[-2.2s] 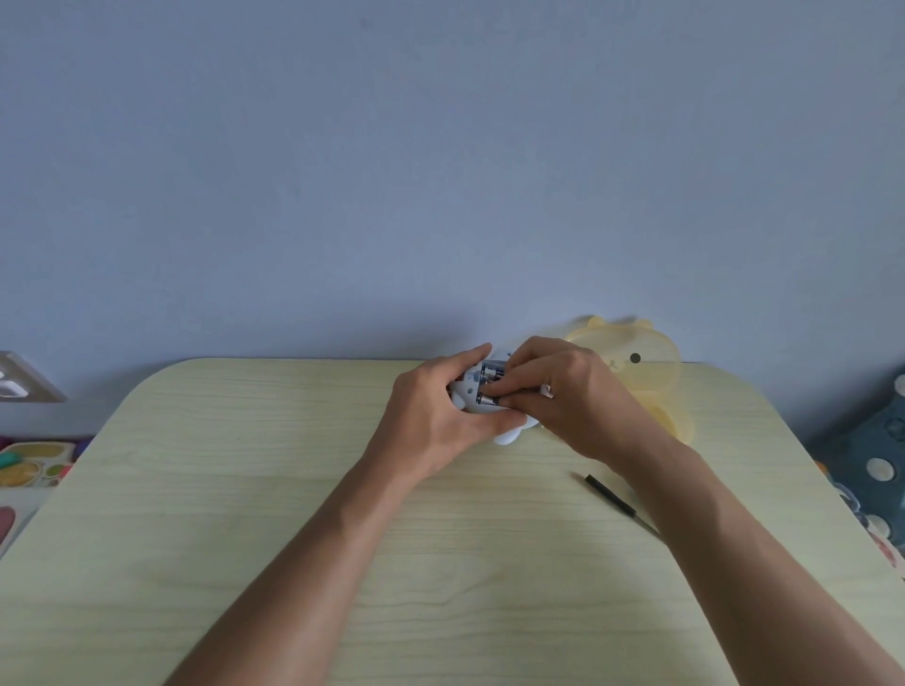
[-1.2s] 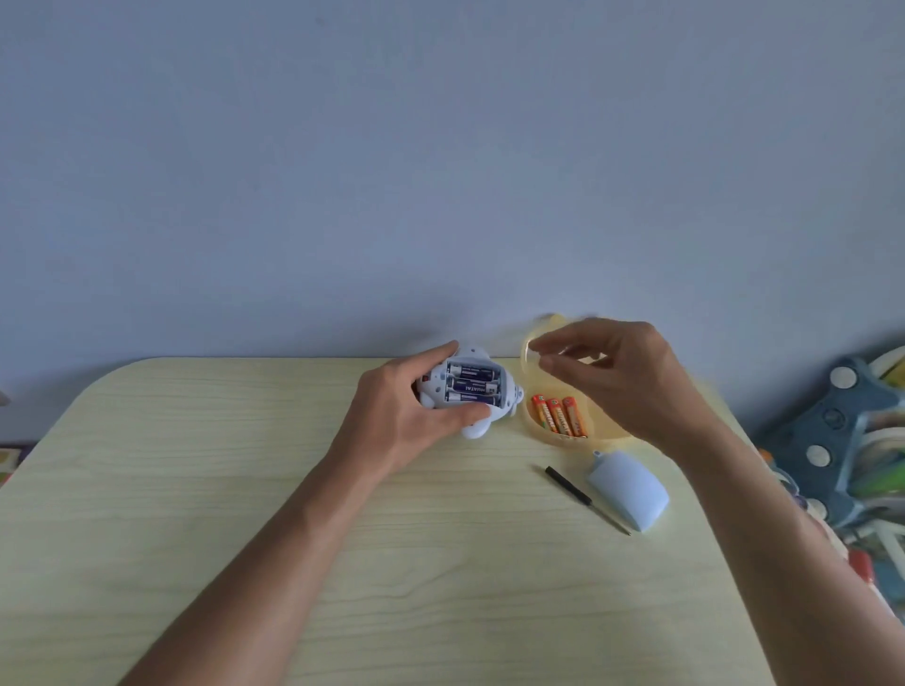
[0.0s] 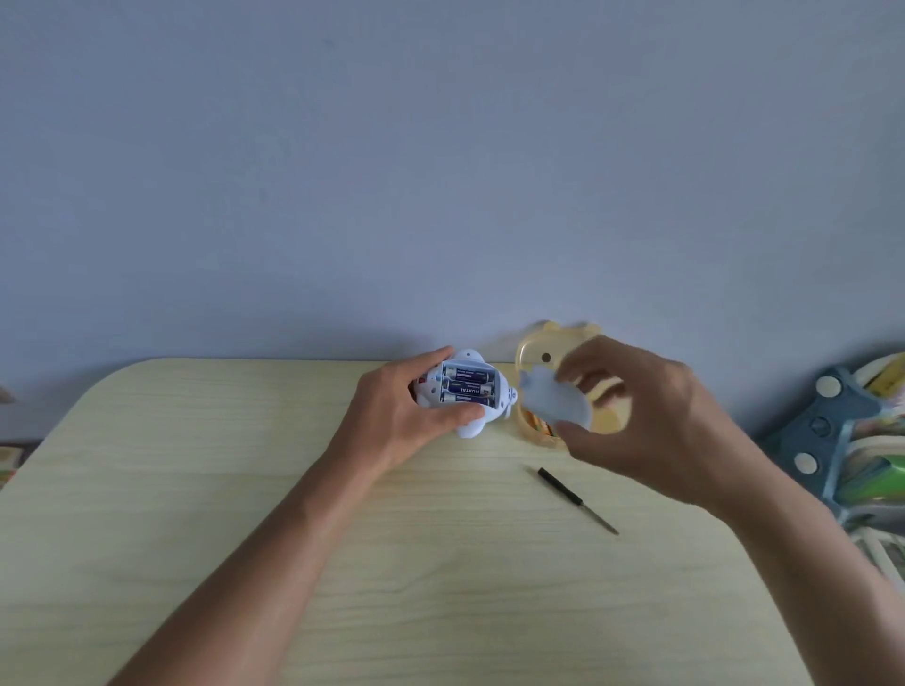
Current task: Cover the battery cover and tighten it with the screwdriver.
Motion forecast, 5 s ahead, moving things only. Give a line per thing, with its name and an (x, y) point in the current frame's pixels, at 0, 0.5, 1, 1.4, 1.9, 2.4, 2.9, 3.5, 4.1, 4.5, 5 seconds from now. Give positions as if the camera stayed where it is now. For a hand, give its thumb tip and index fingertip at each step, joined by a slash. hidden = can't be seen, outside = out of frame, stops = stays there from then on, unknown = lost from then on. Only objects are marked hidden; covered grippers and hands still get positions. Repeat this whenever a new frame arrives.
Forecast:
light blue battery cover: (554, 399) (458, 373) (474, 377) (473, 382) (473, 384) (473, 387) (472, 386) (475, 386) (472, 388) (466, 389) (465, 389)
small black screwdriver: (577, 501) (577, 501) (577, 501) (577, 501) (577, 501) (577, 501) (577, 501) (550, 480) (466, 334) (459, 336) (437, 340)
left hand: (481, 410)/(456, 349) (483, 412)/(463, 390) (482, 391)/(477, 360) (429, 353)/(456, 354) (440, 360)/(455, 364) (433, 366)/(454, 360) (475, 418)/(460, 362) (474, 418)/(462, 359) (469, 414)/(460, 362) (468, 411)/(462, 358) (471, 408)/(460, 372)
right hand: (563, 434)/(563, 387) (472, 396)/(463, 357) (481, 401)/(460, 355) (486, 403)/(466, 362) (490, 399)/(473, 363) (485, 407)/(472, 371) (520, 418)/(512, 390) (555, 480)/(560, 485) (479, 328)/(472, 316) (472, 331)/(466, 320) (433, 342)/(439, 343)

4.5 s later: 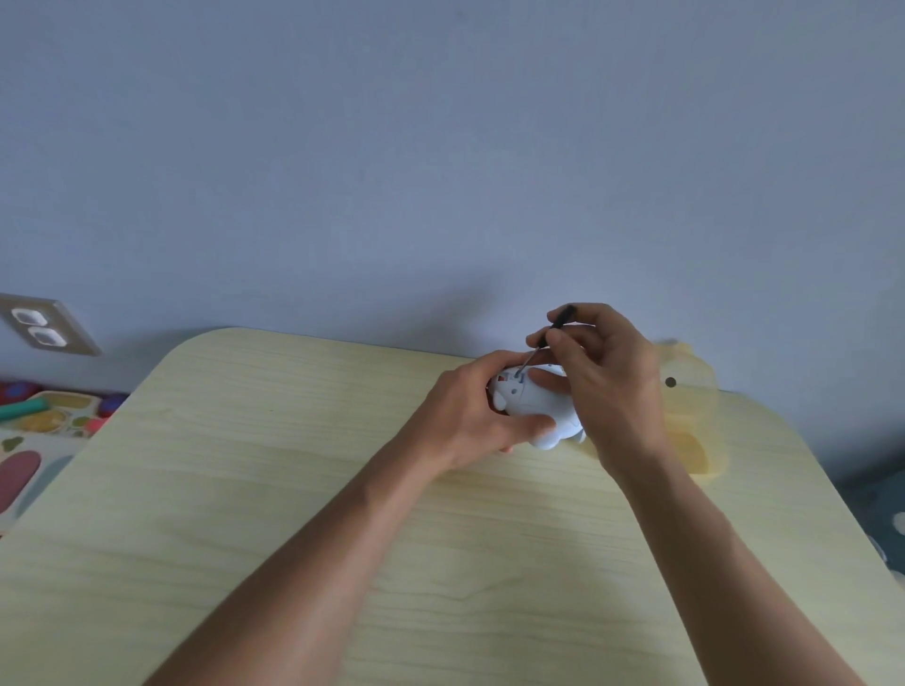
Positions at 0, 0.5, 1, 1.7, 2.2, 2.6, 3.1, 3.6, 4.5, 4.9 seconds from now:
small black screwdriver: (544, 339) (523, 341) (525, 341) (520, 343) (526, 342) (522, 342) (525, 341) (603, 352) (759, 550) (767, 550)
left hand: (542, 420)/(540, 363) (546, 417)/(535, 376) (546, 416)/(537, 366) (546, 416)/(532, 387) (546, 415)/(537, 374) (545, 414)/(539, 372) (546, 415)/(539, 372) (548, 418)/(541, 366) (537, 413)/(537, 363) (556, 409)/(538, 355)
right hand: (560, 336)/(554, 323) (518, 343)/(525, 345) (535, 318)/(511, 299) (516, 329)/(520, 331) (521, 325)/(529, 334) (529, 324)/(520, 329) (527, 328)/(524, 337) (600, 331)/(603, 339) (743, 515)/(742, 486) (764, 468)/(767, 447)

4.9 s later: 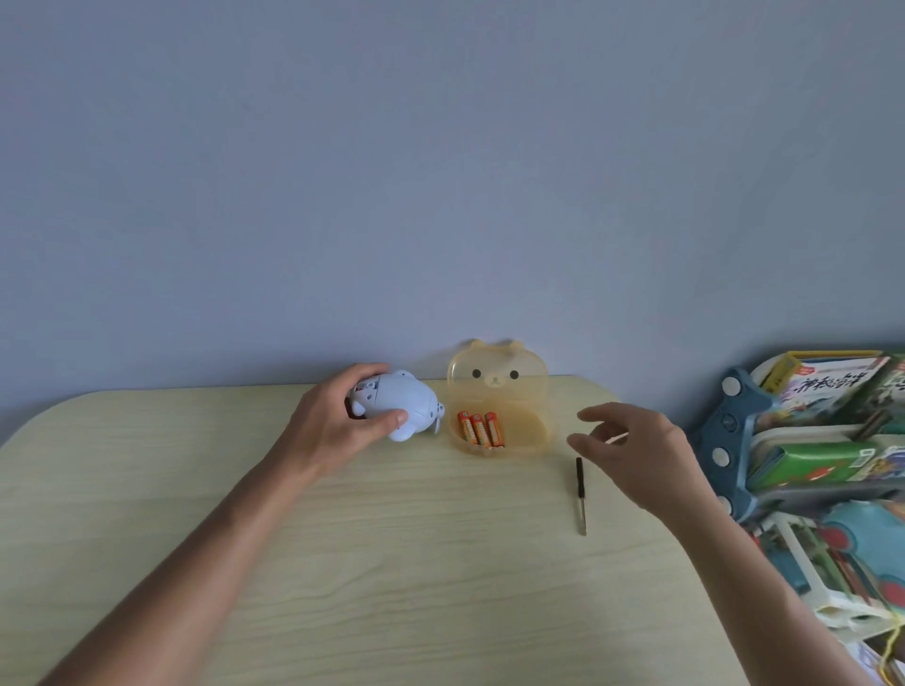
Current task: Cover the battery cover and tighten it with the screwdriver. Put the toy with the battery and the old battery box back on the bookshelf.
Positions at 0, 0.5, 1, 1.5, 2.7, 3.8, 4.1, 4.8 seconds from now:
light blue animal toy: (397, 405) (373, 395) (373, 395) (373, 395) (373, 395) (373, 395) hidden hidden
small black screwdriver: (581, 495) (581, 495) (581, 495) (581, 495) (580, 448) hidden hidden hidden
yellow bear-face battery box: (499, 402) (499, 402) (503, 406) (508, 421) (507, 420) outside hidden hidden
left hand: (403, 414)/(392, 371) (483, 448)/(451, 331) (483, 456)/(464, 335) (472, 453)/(477, 400) (512, 465)/(465, 382) outside unknown
right hand: (573, 431)/(577, 414) (530, 438)/(554, 353) (529, 453)/(548, 356) (536, 450)/(546, 398) (585, 447)/(598, 459) outside unknown

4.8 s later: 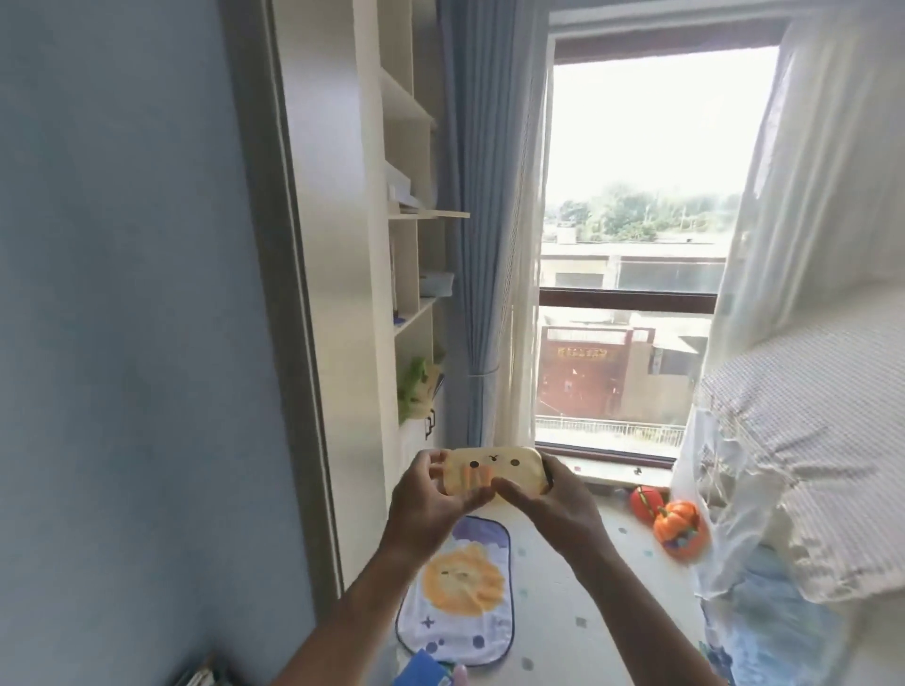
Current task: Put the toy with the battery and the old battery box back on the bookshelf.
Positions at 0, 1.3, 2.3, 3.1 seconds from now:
small black screwdriver: (547, 472) (507, 287) (426, 286) hidden
yellow bear-face battery box: (492, 471) (488, 294) (421, 293) (420, 296)
left hand: (495, 494)/(455, 458) (492, 298)/(473, 294) (426, 295)/(425, 296) (425, 295)/(419, 302)
right hand: (493, 481)/(511, 461) (491, 292)/(492, 294) (424, 294)/(415, 294) (424, 295)/(420, 298)

